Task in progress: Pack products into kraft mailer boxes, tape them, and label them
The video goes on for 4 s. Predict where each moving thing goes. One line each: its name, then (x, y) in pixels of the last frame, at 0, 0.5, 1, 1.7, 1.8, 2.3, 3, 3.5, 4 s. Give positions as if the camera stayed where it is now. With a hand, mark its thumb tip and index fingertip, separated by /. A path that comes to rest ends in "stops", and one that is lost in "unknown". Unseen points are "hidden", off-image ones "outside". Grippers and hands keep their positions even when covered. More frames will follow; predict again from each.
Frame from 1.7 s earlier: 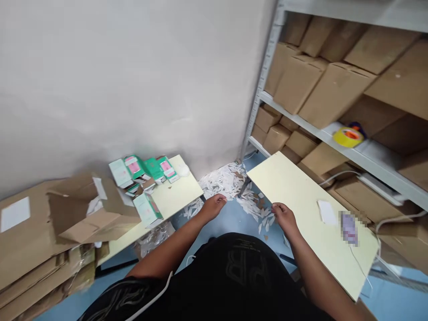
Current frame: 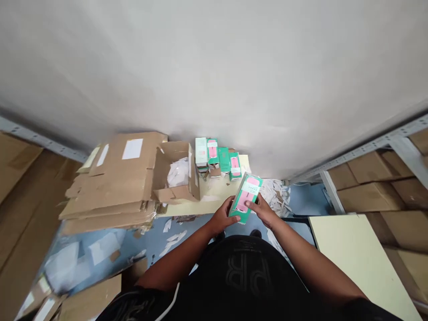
green and pink product box: (245, 198) (337, 238) (359, 263) (370, 256) (372, 256) (373, 263) (379, 256) (374, 258) (375, 261)
left hand: (241, 218)/(239, 197) (294, 231)/(289, 222) (370, 279)/(384, 260) (385, 267)/(398, 253) (381, 259)/(405, 256) (390, 269)/(404, 271) (406, 257)/(414, 257) (385, 258)/(382, 255) (386, 261)/(385, 255)
right hand: (247, 202)/(248, 192) (338, 239)/(341, 233) (373, 265)/(355, 264) (361, 259)/(375, 259) (361, 258)/(375, 260) (367, 267)/(377, 267) (374, 260)/(383, 259) (379, 259)/(388, 262) (380, 265)/(387, 264)

